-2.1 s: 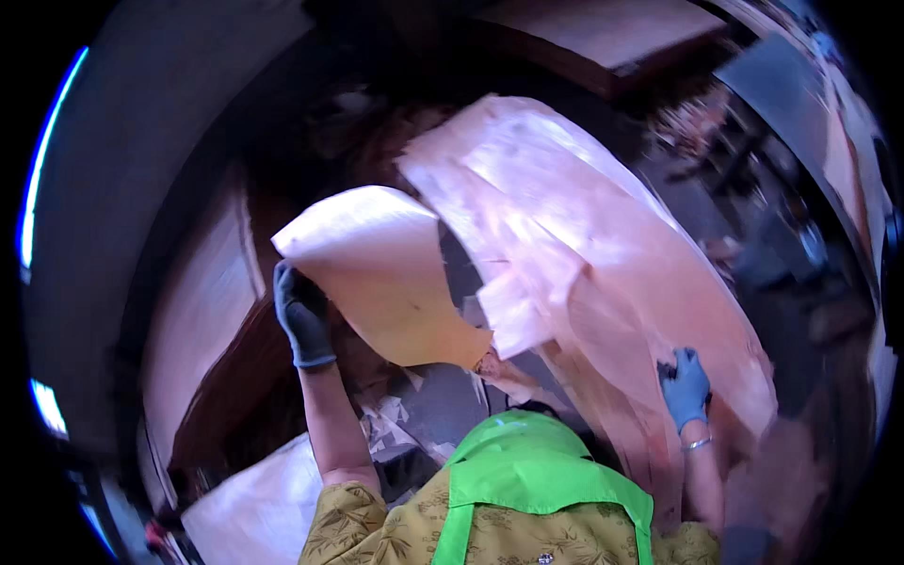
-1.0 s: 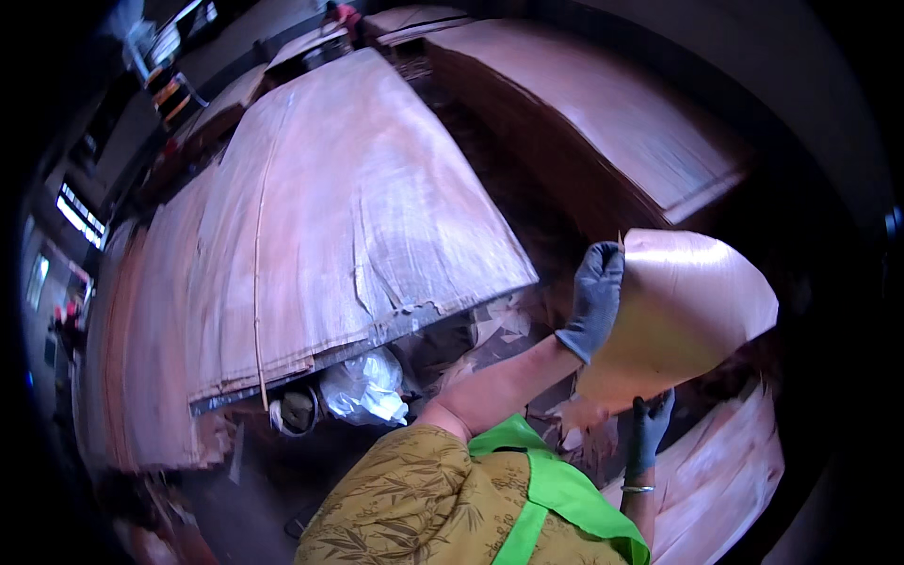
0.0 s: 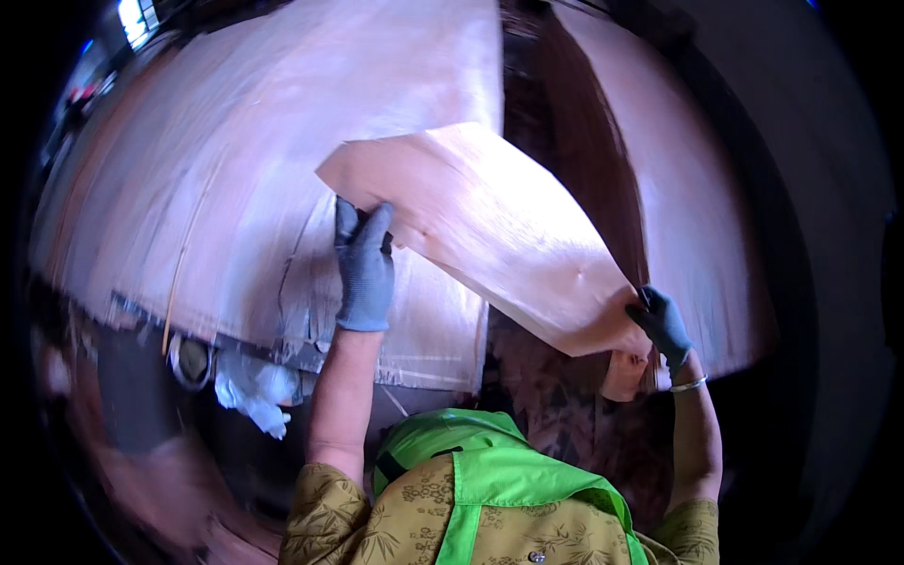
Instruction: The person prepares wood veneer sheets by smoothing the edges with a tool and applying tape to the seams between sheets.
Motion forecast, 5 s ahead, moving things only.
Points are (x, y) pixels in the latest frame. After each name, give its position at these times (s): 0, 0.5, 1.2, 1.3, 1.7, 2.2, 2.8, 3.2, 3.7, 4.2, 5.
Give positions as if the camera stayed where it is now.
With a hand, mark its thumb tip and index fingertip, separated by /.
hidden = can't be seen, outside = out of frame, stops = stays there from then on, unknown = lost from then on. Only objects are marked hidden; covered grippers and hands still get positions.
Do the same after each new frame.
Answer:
irregular wood veneer piece: (494, 233) (436, 205) (315, 233) (322, 255) (365, 301) (377, 319) (369, 299) (342, 312) (328, 295) (330, 290) (325, 286)
small dark knife: (644, 298) (540, 196) (370, 79) (362, 117) (453, 188) (454, 210) (348, 187) (335, 202) (310, 213) (314, 209) (325, 311)
left hand: (393, 206)/(386, 180) (274, 250)/(260, 235) (251, 414)/(236, 419) (276, 412)/(260, 424) (340, 430)/(340, 483) (380, 458)/(362, 465) (307, 434)/(309, 434) (280, 447)/(280, 450) (325, 352)/(295, 361) (318, 350)/(288, 361) (311, 368)/(289, 363)
right hand: (630, 310)/(636, 307) (600, 155)/(607, 153) (377, 87)/(371, 79) (372, 118)/(362, 109) (453, 235)/(414, 217) (451, 234)/(442, 229) (353, 183)/(353, 181) (336, 200)/(336, 198) (319, 213)/(313, 211) (322, 211)/(317, 208) (338, 318)/(322, 314)

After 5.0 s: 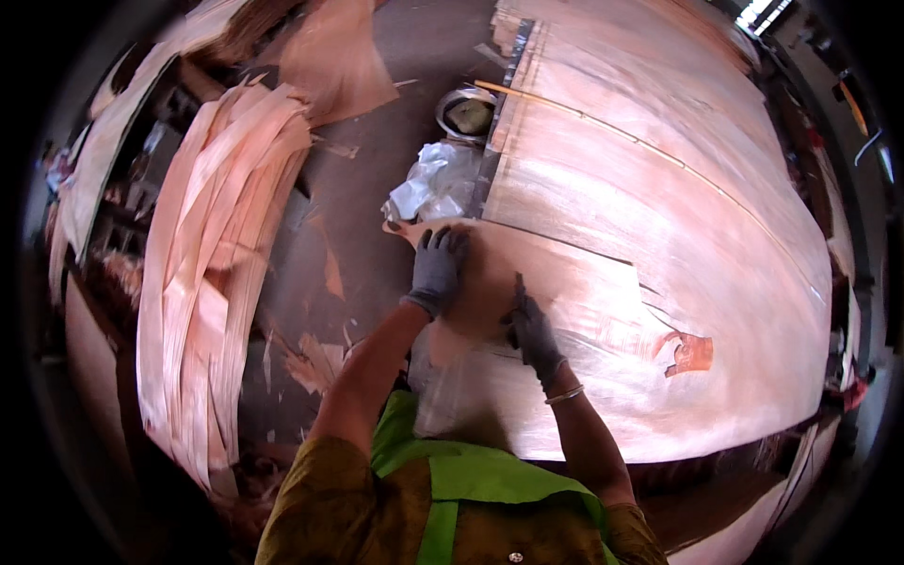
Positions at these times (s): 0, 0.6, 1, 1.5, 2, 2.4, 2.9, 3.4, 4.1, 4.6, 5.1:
irregular wood veneer piece: (544, 285) (544, 277) (533, 281) (527, 276) (527, 280) (526, 281) (529, 278) (558, 283) (561, 285) (568, 301) (552, 290)
small dark knife: (520, 288) (493, 238) (483, 273) (478, 301) (467, 337) (454, 364) (461, 400) (514, 272) (513, 274) (514, 272) (569, 290)
curved veneer offcut: hidden hidden hidden hidden hidden hidden hidden (450, 257) (478, 273) (340, 256) (361, 264)
left hand: (458, 261)/(465, 236) (477, 250)/(481, 217) (476, 248)/(479, 221) (466, 282)/(477, 258) (459, 316)/(474, 299) (458, 314)/(472, 295) (464, 316)/(474, 297) (439, 290)/(444, 270) (451, 250)/(459, 231) (381, 256)/(380, 229) (481, 292)/(488, 264)
right hand: (512, 304)/(516, 283) (487, 252)/(500, 250) (481, 290)/(492, 289) (472, 323)/(481, 322) (452, 363)/(469, 359) (449, 394)/(461, 359) (457, 419)/(468, 420) (524, 291)/(530, 284) (516, 285)/(525, 281) (517, 289)/(527, 285) (572, 298)/(582, 287)

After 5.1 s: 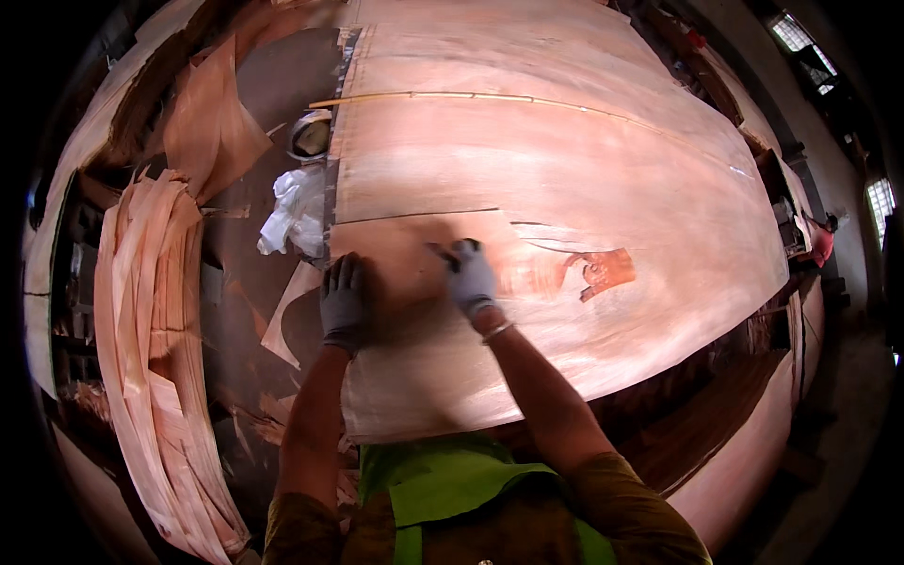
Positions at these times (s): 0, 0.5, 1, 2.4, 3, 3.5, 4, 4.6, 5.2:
irregular wood veneer piece: (431, 261) (438, 256) (449, 254) (460, 251) (437, 252) (433, 265) (443, 264) (430, 259) (422, 254)
small dark knife: (448, 256) (531, 241) (540, 233) (549, 234) (420, 225) (371, 221) (507, 250) (434, 250) (389, 286)
left hand: (366, 288)/(363, 259) (367, 287)/(363, 260) (422, 271)/(395, 239) (440, 261)/(414, 235) (379, 248)/(372, 234) (372, 252)/(358, 226) (365, 254)/(357, 229) (361, 250)/(354, 231) (371, 348)/(366, 330)
right hand: (453, 261)/(459, 248) (540, 254)/(542, 248) (548, 248)/(552, 242) (556, 249)/(559, 248) (428, 231)/(429, 225) (383, 223)/(387, 226) (515, 256)/(506, 245) (448, 268)/(438, 245) (406, 292)/(400, 283)

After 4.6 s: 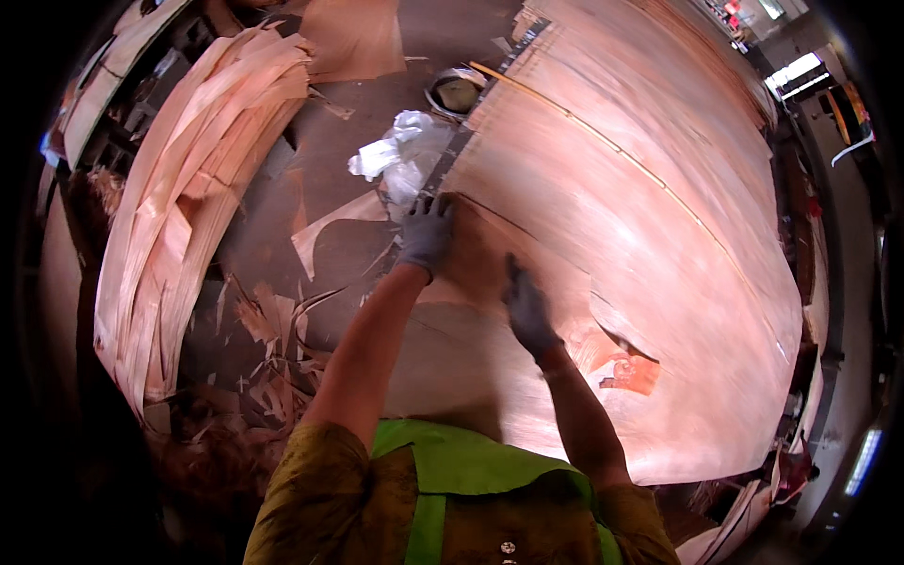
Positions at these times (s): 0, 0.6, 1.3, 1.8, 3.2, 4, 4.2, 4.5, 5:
small dark knife: (511, 267) (450, 271) (452, 289) (508, 313) (654, 483) (617, 359) (607, 314) (580, 303) (611, 289)
left hand: (445, 223)/(449, 201) (400, 315)/(405, 296) (403, 313)/(405, 290) (424, 312)/(436, 282) (429, 283)/(435, 275) (424, 278)/(428, 262) (428, 286)/(434, 268) (430, 294)/(433, 274) (428, 282)/(430, 269)
right hand: (513, 291)/(517, 265) (462, 286)/(461, 275) (467, 299)/(471, 296) (525, 324)/(524, 319) (636, 487)/(641, 485) (611, 372)/(619, 359) (601, 331)/(606, 320) (578, 314)/(580, 302) (613, 297)/(610, 293)

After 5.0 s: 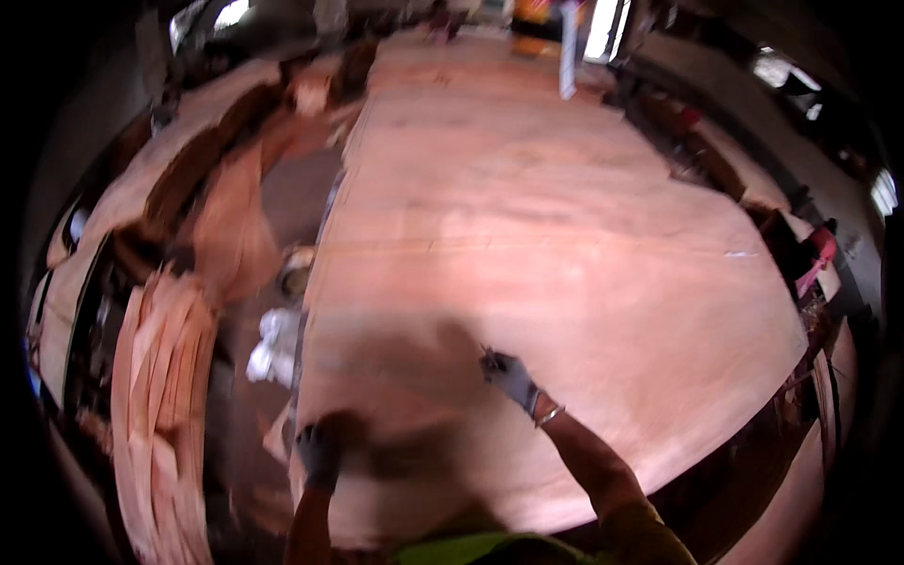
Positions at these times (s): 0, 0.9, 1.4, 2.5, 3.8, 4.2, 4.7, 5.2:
small dark knife: (489, 359) (598, 118) (567, 356) (453, 534) (478, 395) (491, 435) (441, 451) (456, 466)
white tape strip: (568, 64) (556, 79) (521, 225) (423, 513) (458, 460) (465, 434) (443, 495) (447, 464)
left hand: (340, 432)/(337, 421) (431, 258)/(430, 245) (592, 18)/(600, 35) (407, 481)/(411, 477) (440, 395)/(455, 378) (439, 396)/(455, 388) (442, 414)/(465, 421) (387, 402)/(395, 388)
right hand: (494, 364)/(491, 362) (568, 122)/(559, 131) (537, 368)/(524, 373) (434, 537)/(431, 537) (460, 397)/(453, 405) (471, 443)/(466, 447) (437, 456)/(436, 456) (439, 484)/(440, 480)

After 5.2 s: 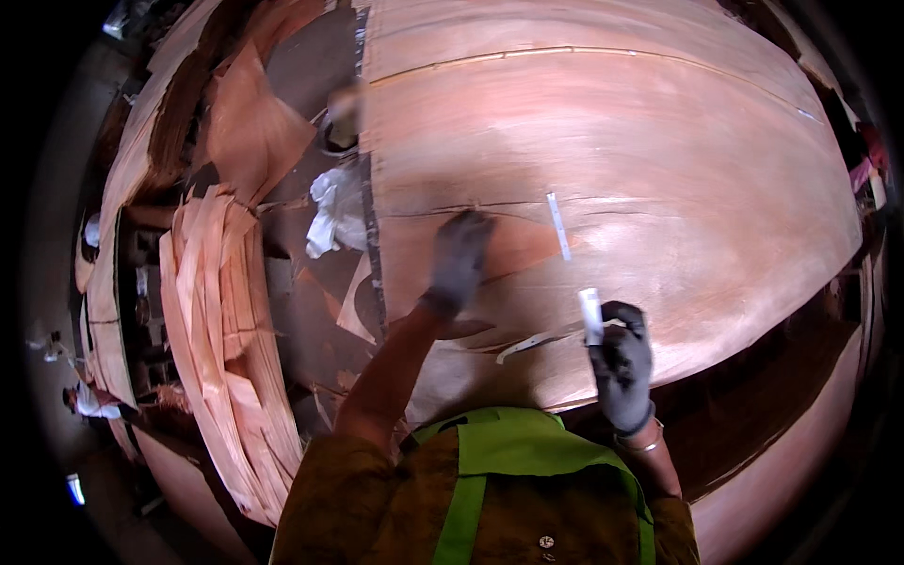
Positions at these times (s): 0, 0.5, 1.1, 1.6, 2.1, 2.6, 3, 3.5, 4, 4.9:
small dark knife: (610, 316) (641, 308) (680, 368) (565, 332) (560, 370) (548, 394) (612, 329) (496, 293) (500, 305) (508, 258)
white tape strip: (590, 315) (611, 289) (670, 339) (539, 338) (544, 363) (546, 379) (573, 325) (471, 302) (481, 316) (473, 252)
left hand: (482, 247)/(490, 228) (494, 367)/(488, 329) (507, 371)/(513, 343) (512, 356)/(520, 343) (530, 359)/(541, 342) (499, 344)/(511, 324) (418, 310)/(412, 304) (384, 313)/(385, 286) (456, 311)/(474, 299) (423, 256)/(431, 238)
right hand: (590, 344)/(594, 338) (613, 315)/(606, 306) (668, 367)/(661, 368) (545, 349)/(541, 347) (549, 379)/(550, 384) (547, 388)/(544, 387) (578, 340)/(560, 337) (481, 309)/(474, 314) (488, 319)/(488, 331) (483, 270)/(478, 273)

